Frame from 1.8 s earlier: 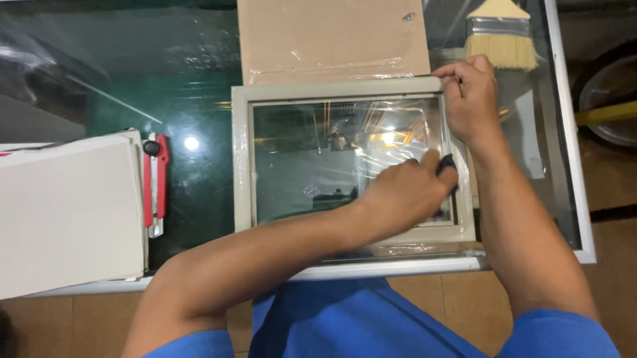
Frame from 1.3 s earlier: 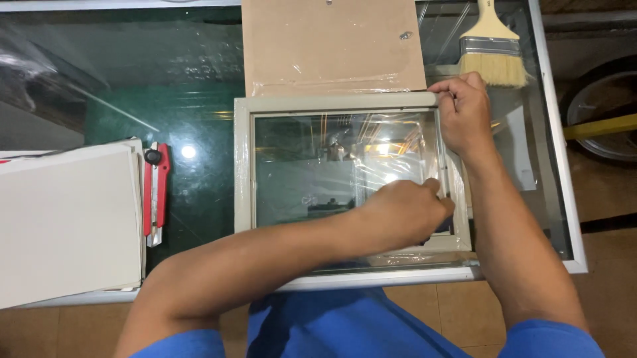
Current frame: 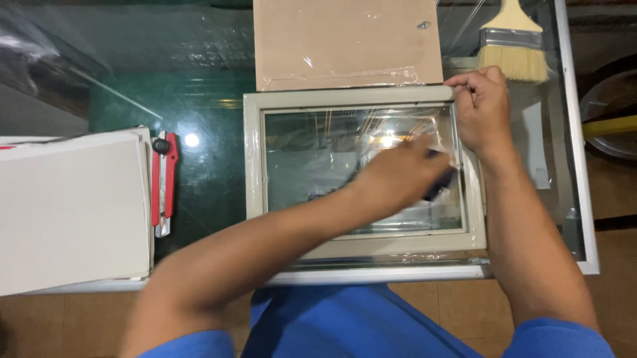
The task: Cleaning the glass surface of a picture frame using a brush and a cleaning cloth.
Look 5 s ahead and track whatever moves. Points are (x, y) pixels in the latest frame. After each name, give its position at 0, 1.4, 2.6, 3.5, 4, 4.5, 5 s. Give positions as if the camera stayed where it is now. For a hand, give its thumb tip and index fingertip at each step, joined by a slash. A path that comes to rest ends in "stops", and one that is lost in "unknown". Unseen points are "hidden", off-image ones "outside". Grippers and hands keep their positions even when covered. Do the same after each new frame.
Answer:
dark blue cleaning cloth: (439, 177) (408, 135) (297, 145) (267, 151) (412, 133) (277, 180) (447, 200)
cream picture frame with glass: (362, 173) (352, 184) (364, 179) stops
left hand: (424, 176)/(438, 161) (262, 88)/(259, 78) (263, 96)/(257, 98) (259, 97)/(253, 99) stops
right hand: (461, 89)/(448, 89) (388, 159)/(398, 129) (303, 185)/(294, 124) (277, 174)/(265, 131) (411, 158)/(419, 124) (291, 195)/(276, 177) (455, 214)/(446, 195)

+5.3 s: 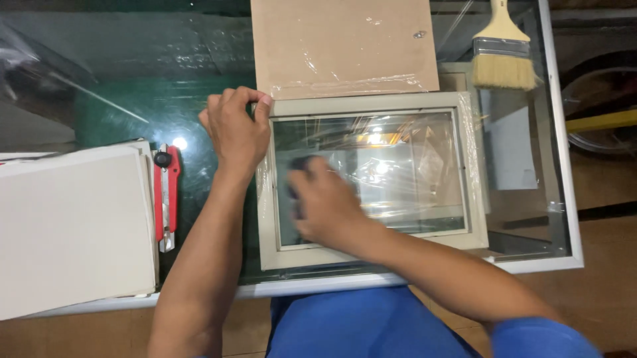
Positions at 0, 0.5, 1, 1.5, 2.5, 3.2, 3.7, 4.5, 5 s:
dark blue cleaning cloth: (298, 179) (394, 133) (433, 127) (286, 125) (301, 140) (272, 164) (412, 135) (453, 146) (296, 146)
right hand: (299, 212)/(294, 178) (384, 160)/(397, 121) (421, 154)/(440, 118) (296, 161)/(285, 125) (306, 161)/(302, 130) (285, 188)/(280, 153) (409, 149)/(414, 125) (447, 151)/(448, 128) (302, 168)/(292, 136)

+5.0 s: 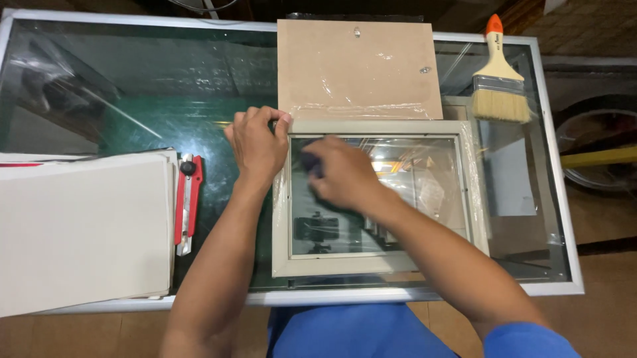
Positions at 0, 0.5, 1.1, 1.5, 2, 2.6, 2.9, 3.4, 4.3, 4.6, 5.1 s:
dark blue cleaning cloth: (311, 161) (373, 164) (368, 240) (468, 224) (345, 229) (361, 175) (363, 161) (318, 150) (297, 167) (443, 163) (293, 150)
cream picture frame with glass: (378, 196) (380, 196) (386, 189) (387, 186) (380, 196) (372, 195) (376, 194) (377, 193) (374, 196) (376, 196) (378, 193)
left hand: (288, 119)/(282, 121) (288, 119)/(283, 121) (284, 119)/(281, 122) (287, 119)/(284, 122) (286, 118)/(275, 102) (280, 101)/(276, 70) (285, 104)/(283, 83) (285, 104)/(285, 86) (288, 106)/(282, 80) (287, 103)/(273, 75) (296, 112)/(286, 118)
right hand: (315, 181)/(307, 152) (372, 179)/(370, 151) (379, 263)/(364, 241) (474, 234)/(467, 229) (348, 245)/(345, 225) (361, 190)/(359, 163) (366, 172)/(361, 151) (319, 170)/(316, 144) (303, 188)/(301, 159) (433, 166)/(446, 148) (303, 172)/(301, 143)

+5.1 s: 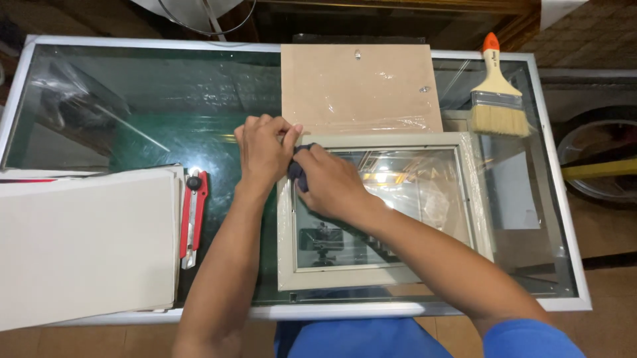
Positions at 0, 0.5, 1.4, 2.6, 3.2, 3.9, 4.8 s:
dark blue cleaning cloth: (298, 167) (430, 170) (422, 174) (423, 174) (425, 176) (387, 172) (423, 174)
left hand: (301, 130)/(291, 136) (300, 131)/(292, 137) outside outside outside (337, 137)/(326, 136) (338, 114)/(330, 98)
right hand: (307, 188)/(305, 160) (420, 176)/(432, 160) (419, 180)/(430, 159) (420, 184)/(432, 162) (421, 185)/(434, 163) (388, 188)/(391, 166) (417, 181)/(427, 162)

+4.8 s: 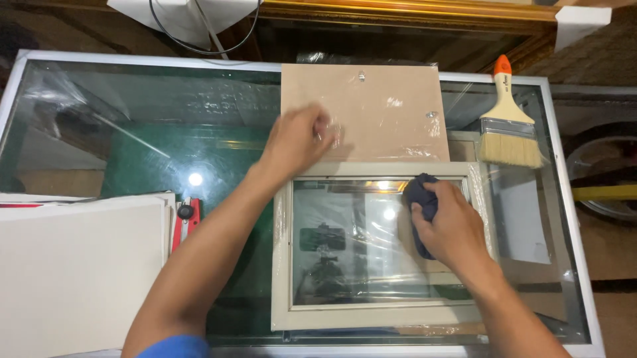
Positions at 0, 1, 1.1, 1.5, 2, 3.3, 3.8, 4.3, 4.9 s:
dark blue cleaning cloth: (421, 202) (416, 204) (405, 201) (443, 208) (401, 200) (414, 201) stops
left hand: (333, 136)/(326, 120) (305, 156)/(293, 160) (305, 154)/(295, 157) (338, 104)/(330, 90) (342, 109)/(335, 92) unknown
right hand: (414, 209)/(425, 188) (410, 209)/(424, 188) (397, 211)/(407, 189) (433, 219)/(445, 195) (398, 214)/(402, 187) (410, 213)/(421, 188) stops

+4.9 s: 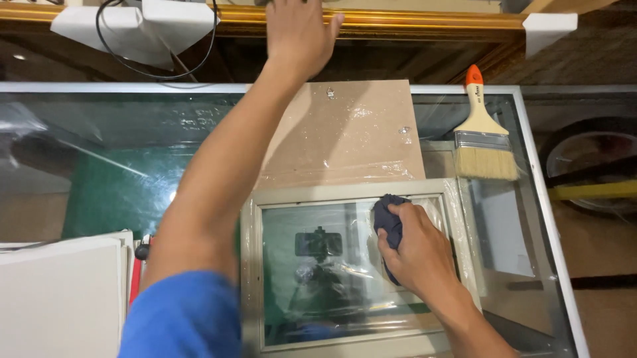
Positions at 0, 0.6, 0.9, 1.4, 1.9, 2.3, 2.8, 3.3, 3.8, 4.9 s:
dark blue cleaning cloth: (387, 223) (366, 213) (304, 226) (286, 234) (405, 223) (263, 232) (414, 224) (417, 224) (415, 225) (388, 229)
left hand: (336, 16)/(309, 4) (258, 184)/(250, 184) (253, 181)/(244, 184) (255, 180)/(245, 184) (256, 180)/(245, 185) (256, 183)/(244, 186) (255, 182)/(244, 186) (255, 182)/(246, 184) (256, 182)/(247, 184) outside/(285, 2)
right hand: (383, 234)/(393, 208) (354, 234)/(363, 208) (311, 246)/(310, 216) (290, 259)/(289, 222) (397, 233)/(411, 208) (271, 253)/(268, 221) (407, 234)/(420, 209) (407, 233)/(419, 208) (400, 236)/(421, 207) (379, 249)/(390, 219)

